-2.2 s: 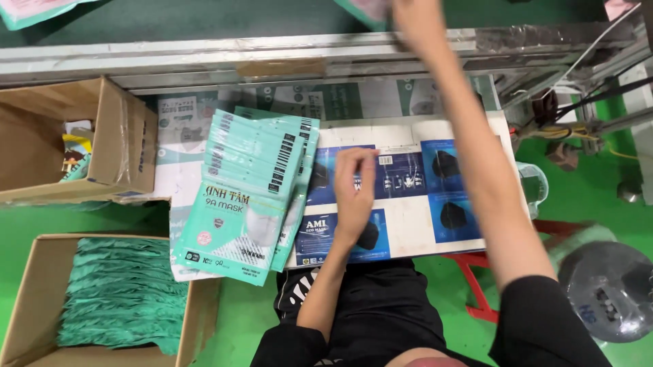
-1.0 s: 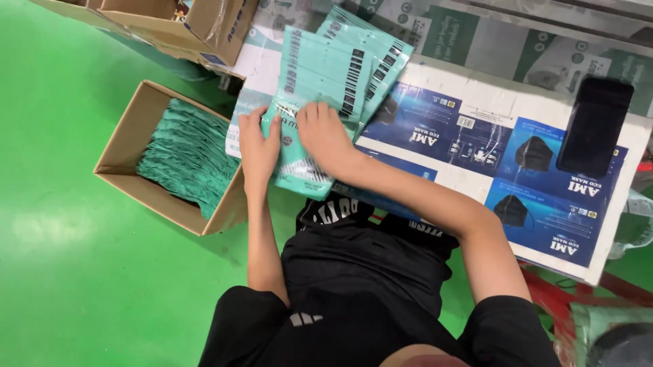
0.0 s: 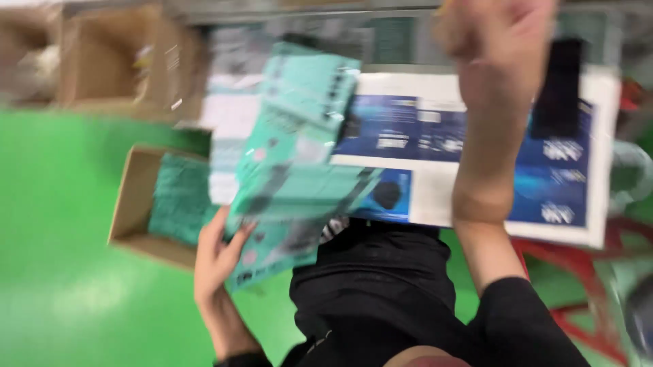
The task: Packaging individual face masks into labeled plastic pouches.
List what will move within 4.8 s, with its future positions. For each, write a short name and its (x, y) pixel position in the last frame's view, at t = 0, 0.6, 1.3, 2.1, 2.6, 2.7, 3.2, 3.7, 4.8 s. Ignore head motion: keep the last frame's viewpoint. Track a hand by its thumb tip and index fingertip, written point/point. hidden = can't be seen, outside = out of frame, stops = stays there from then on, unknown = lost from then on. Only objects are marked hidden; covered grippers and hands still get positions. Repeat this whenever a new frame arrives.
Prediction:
stack of teal pouches: (291, 219) (303, 193) (342, 268) (363, 318) (359, 302) (362, 303) (369, 307) (385, 329) (414, 132)
fanned stack of teal pouches: (298, 112) (298, 112) (298, 112) (298, 112) (298, 112) (298, 112) (298, 112) (298, 112) (292, 127)
left hand: (249, 226)/(244, 208) (316, 224)/(323, 207) (346, 230)/(403, 245) (385, 260)/(431, 330) (375, 254)/(434, 317) (378, 251)/(435, 315) (384, 250)/(423, 305) (390, 296)/(400, 343) (262, 106)/(231, 82)
right hand: (472, 3)/(477, 14) (621, 140)/(619, 133) (499, 203)/(502, 185) (431, 190)/(433, 184) unknown

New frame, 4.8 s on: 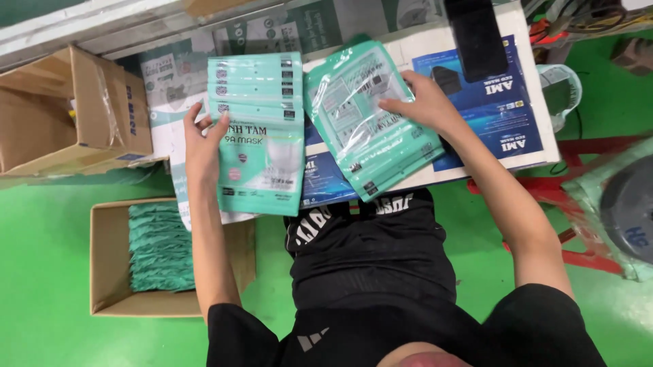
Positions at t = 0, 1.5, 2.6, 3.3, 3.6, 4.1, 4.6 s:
stack of teal pouches: (369, 117) (358, 142) stops
fanned stack of teal pouches: (257, 135) (283, 107) stops
left hand: (228, 122)/(196, 107) (303, 179)/(303, 165) (290, 198)/(297, 167) (289, 202)/(296, 171) (290, 205)/(297, 175) (294, 197)/(301, 168) (294, 193)/(299, 164)
right hand: (382, 109)/(388, 89) (389, 71)/(388, 66) (386, 38)/(387, 56) (382, 44)/(379, 51) (390, 35)/(386, 56) (397, 39)/(389, 57) (321, 21)/outside

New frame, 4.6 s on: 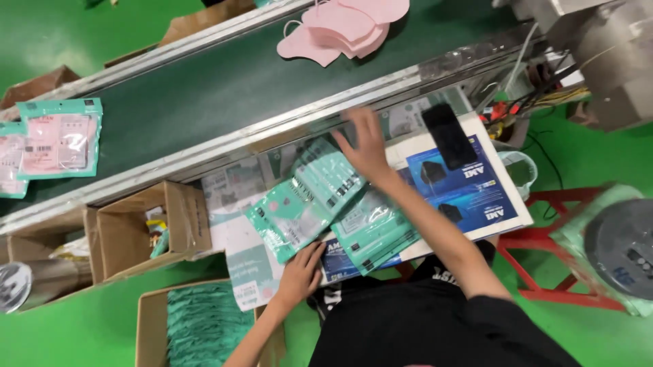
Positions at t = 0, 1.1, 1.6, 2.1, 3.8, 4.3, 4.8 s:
bunch of pink masks: (342, 29) (346, 169) (367, 199) (388, 188) (464, 178) (463, 183) (488, 161)
left hand: (317, 267)/(321, 240) (352, 206)/(353, 199) (376, 215)/(370, 202) (393, 213)/(390, 199) (437, 196)/(438, 171) (443, 250)/(427, 222) (393, 251)/(395, 233)
right hand: (337, 127)/(347, 104) (357, 229)/(351, 186) (424, 209)/(432, 190) (427, 210)/(446, 184) (444, 199)/(456, 181) (514, 242)/(486, 215) (517, 210)/(512, 197)

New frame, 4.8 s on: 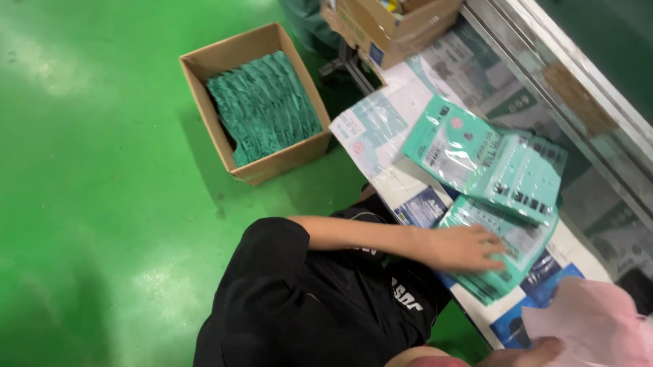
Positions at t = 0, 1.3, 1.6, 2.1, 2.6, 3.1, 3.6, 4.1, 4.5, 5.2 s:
bunch of pink masks: (592, 324) (581, 325) (589, 347) (487, 349) outside (552, 362) (523, 335) (528, 320) (545, 329) outside
teal pouch with clear window: hidden hidden (504, 255) (566, 323) (625, 310) (556, 284) (569, 278) (573, 312) (549, 341) outside
left hand: (476, 266)/(505, 264) (471, 251)/(477, 247) (488, 253)/(522, 258) (534, 320)/(557, 319) (532, 310)/(597, 334) (541, 331)/(568, 331) (523, 331)/(562, 348) (524, 361)/outside outside outside
right hand: outside/(566, 360) (552, 331)/(578, 333) (556, 357)/(590, 364) outside/(524, 350) outside (524, 363)/(539, 357) (510, 338)/(547, 339) (511, 334)/(544, 336) (516, 350)/(537, 346) outside

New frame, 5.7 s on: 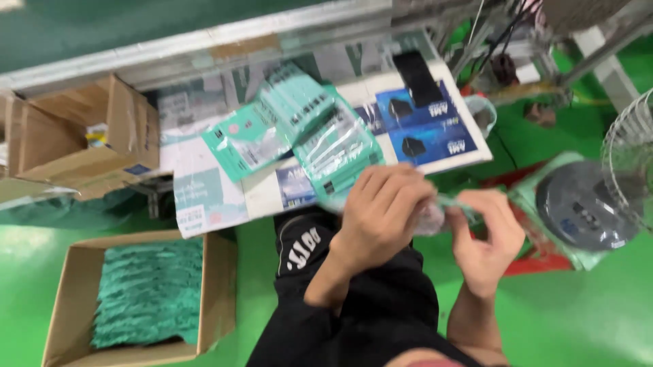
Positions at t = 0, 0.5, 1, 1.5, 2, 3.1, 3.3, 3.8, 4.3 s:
bunch of pink masks: (426, 217) (307, 59) (240, 75) hidden hidden hidden hidden hidden hidden
teal pouch with clear window: (428, 212) (310, 49) (239, 68) hidden hidden hidden hidden hidden hidden
bunch of pink masks: hidden outside hidden hidden hidden (294, 108) (300, 93) (411, 117) (344, 139)
left hand: (425, 199)/(427, 190) (327, 136)/(324, 127) (256, 142)/(253, 140) (197, 136)/(170, 130) (239, 104)/(221, 93) (318, 147)/(292, 114) (315, 141)/(295, 120) (320, 172)/(326, 146) (313, 147)/(321, 129)
right hand: (448, 203)/(455, 195) (388, 158)/(391, 149) (342, 152)/(343, 141) unknown

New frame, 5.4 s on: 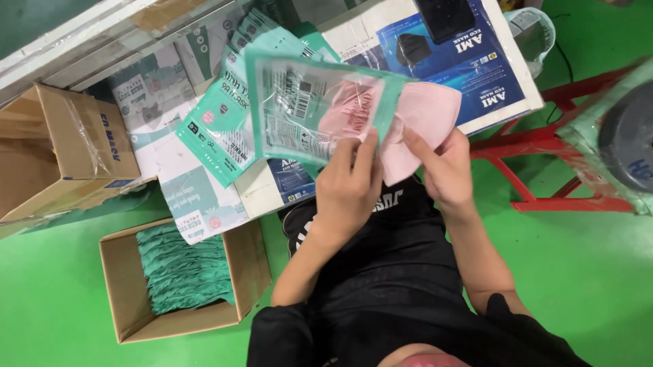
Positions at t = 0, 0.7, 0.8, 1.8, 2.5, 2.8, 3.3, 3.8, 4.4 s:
bunch of pink masks: (393, 117) (317, 118) (289, 107) (272, 107) (296, 174) (298, 177) (280, 169) (270, 186) (268, 187)
teal pouch with clear window: (324, 110) (301, 103) (262, 86) (292, 113) (298, 162) (297, 166) (282, 160) (270, 177) (278, 174)
left hand: (374, 154)/(371, 129) (360, 156)/(360, 146) (307, 159)/(310, 136) (291, 150)/(281, 146) (289, 164)/(275, 155) (277, 169)/(270, 166) (251, 183)/(241, 178) (221, 197)/(210, 199) (201, 194)/(197, 195)
right hand: (405, 140)/(400, 124) (358, 137)/(357, 98) (329, 129)/(331, 101) (306, 129)/(308, 114) (305, 155)/(296, 145) (308, 156)/(292, 145) (311, 139)/(298, 129) (310, 143)/(300, 134) (313, 155)/(327, 90)

